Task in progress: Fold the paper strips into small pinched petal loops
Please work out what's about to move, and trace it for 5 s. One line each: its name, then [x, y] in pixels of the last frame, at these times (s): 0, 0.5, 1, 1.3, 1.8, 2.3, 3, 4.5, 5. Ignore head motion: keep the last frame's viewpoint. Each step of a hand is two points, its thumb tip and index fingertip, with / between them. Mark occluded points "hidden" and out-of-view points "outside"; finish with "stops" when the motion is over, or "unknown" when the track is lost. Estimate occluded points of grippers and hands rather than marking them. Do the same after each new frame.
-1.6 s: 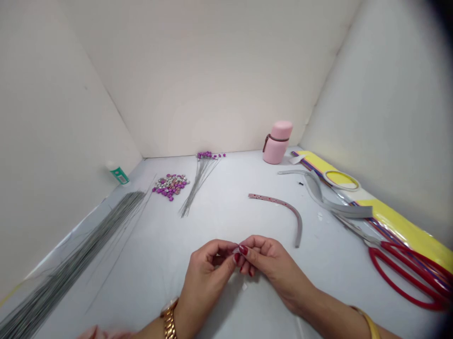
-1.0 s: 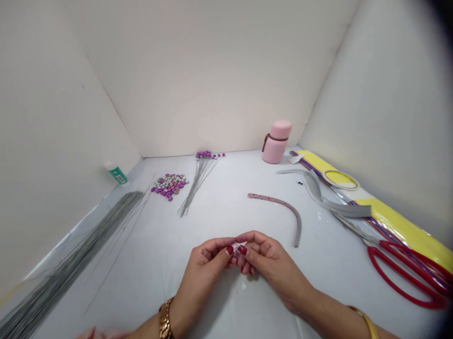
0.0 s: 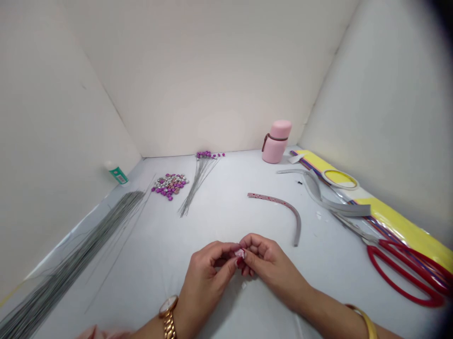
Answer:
small folded pink paper star: [240, 254] [236, 252] [233, 248] [233, 248] [236, 251] [236, 251] [237, 254] [236, 249] [236, 249]
left hand: [239, 257]/[245, 252] [239, 249]/[243, 249] [238, 250]/[240, 245] [238, 250]/[239, 244] [237, 252]/[238, 238] [239, 254]/[241, 249] [242, 254]/[244, 250] [237, 247]/[239, 244] [236, 248]/[239, 246]
right hand: [236, 249]/[240, 256] [239, 247]/[240, 258] [236, 252]/[237, 257] [239, 254]/[239, 262] [241, 256]/[234, 260] [239, 257]/[239, 261] [243, 257]/[238, 264] [238, 249]/[239, 261] [239, 245]/[239, 258]

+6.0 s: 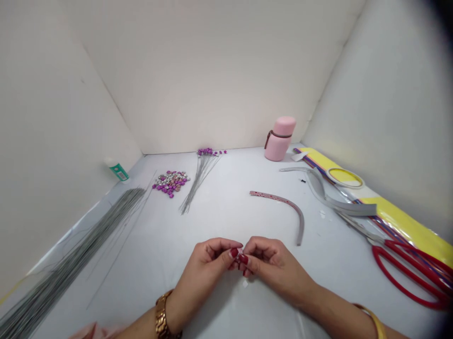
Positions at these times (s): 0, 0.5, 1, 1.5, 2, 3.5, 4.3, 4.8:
left hand: [240, 250]/[245, 248] [240, 251]/[246, 249] [237, 245]/[240, 245] [236, 249]/[239, 247] [239, 250]/[241, 247] [245, 256]/[251, 248] [239, 247]/[245, 253] [241, 247]/[246, 260]
right hand: [240, 257]/[243, 266] [238, 254]/[244, 261] [243, 253]/[241, 253] [241, 249]/[243, 253] [240, 250]/[246, 251] [241, 249]/[242, 261] [241, 251]/[242, 258] [241, 250]/[243, 261]

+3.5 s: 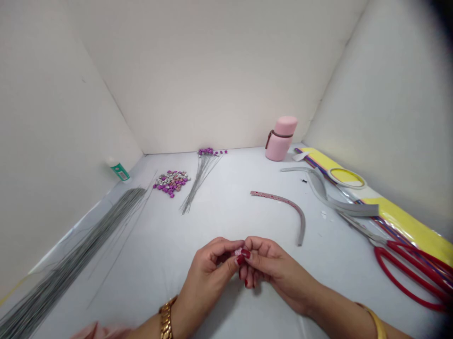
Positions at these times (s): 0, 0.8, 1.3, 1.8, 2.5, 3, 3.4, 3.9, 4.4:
left hand: [246, 256]/[252, 248] [241, 247]/[246, 253] [242, 247]/[247, 260] [241, 248]/[243, 247] [238, 254]/[245, 250] [240, 251]/[243, 256] [238, 248]/[242, 264] [238, 252]/[243, 255] [235, 256]/[247, 250]
right hand: [243, 250]/[243, 261] [242, 251]/[243, 258] [242, 250]/[245, 262] [244, 253]/[242, 259] [245, 250]/[233, 245] [244, 255]/[239, 265] [240, 258]/[238, 268] [243, 251]/[238, 263] [246, 253]/[234, 251]

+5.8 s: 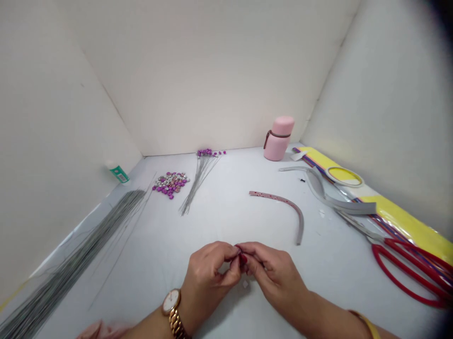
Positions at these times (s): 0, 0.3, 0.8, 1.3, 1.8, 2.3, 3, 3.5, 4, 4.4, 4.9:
left hand: [235, 257]/[241, 260] [237, 253]/[240, 251] [237, 251]/[243, 245] [238, 255]/[243, 248] [235, 259]/[242, 259] [237, 251]/[241, 246] [237, 257]/[239, 254] [235, 256]/[241, 257] [234, 251]/[240, 247] [235, 257]/[241, 251] [234, 262]/[245, 258]
right hand: [246, 258]/[232, 256] [244, 253]/[232, 243] [245, 250]/[234, 247] [246, 253]/[233, 248] [248, 258]/[232, 252] [244, 248]/[234, 245] [242, 253]/[234, 253] [244, 253]/[236, 257] [245, 249]/[237, 247] [244, 254]/[235, 250] [246, 257]/[238, 260]

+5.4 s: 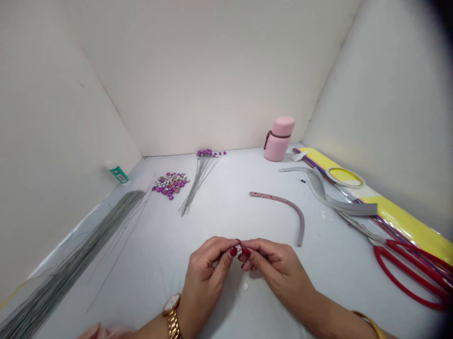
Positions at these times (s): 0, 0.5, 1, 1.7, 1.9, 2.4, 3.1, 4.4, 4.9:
small folded pink paper star: [239, 249] [238, 250] [239, 252] [238, 247] [238, 247] [240, 246] [239, 248] [139, 197] [139, 197]
bundle of pink patterned paper strips: [290, 202] [290, 202] [290, 202] [290, 202] [290, 202] [290, 202] [290, 202] [289, 205] [229, 264]
left hand: [233, 253]/[243, 246] [237, 259]/[244, 247] [235, 258]/[244, 251] [235, 256]/[242, 252] [233, 254]/[242, 246] [234, 252]/[243, 245] [235, 256]/[240, 258] [219, 237]/[225, 234] [239, 249]/[234, 255]
right hand: [246, 250]/[235, 250] [245, 253]/[237, 254] [248, 256]/[236, 254] [248, 253]/[238, 247] [249, 254]/[237, 242] [250, 251]/[238, 244] [249, 254]/[237, 250] [290, 206]/[289, 207] unknown

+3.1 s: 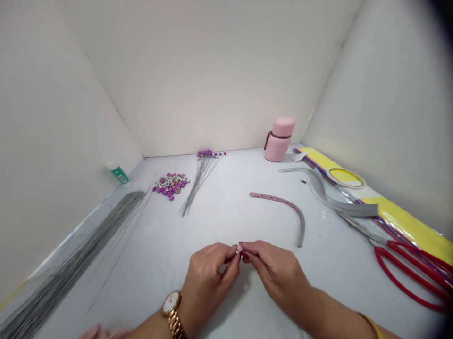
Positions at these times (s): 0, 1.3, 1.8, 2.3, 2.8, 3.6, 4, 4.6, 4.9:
small folded pink paper star: [239, 249] [140, 197] stops
bundle of pink patterned paper strips: [290, 203] [290, 206] [231, 264] [237, 268] [266, 254] [296, 209] [312, 197] [309, 199] [309, 199]
single pink patterned paper strip: hidden hidden hidden hidden [235, 254] [218, 252] [209, 256] [226, 253] [228, 244]
left hand: [236, 256]/[240, 259] [220, 238]/[225, 235] [240, 250]/[234, 256] unknown
right hand: [250, 254]/[238, 250] [291, 207]/[290, 208] unknown

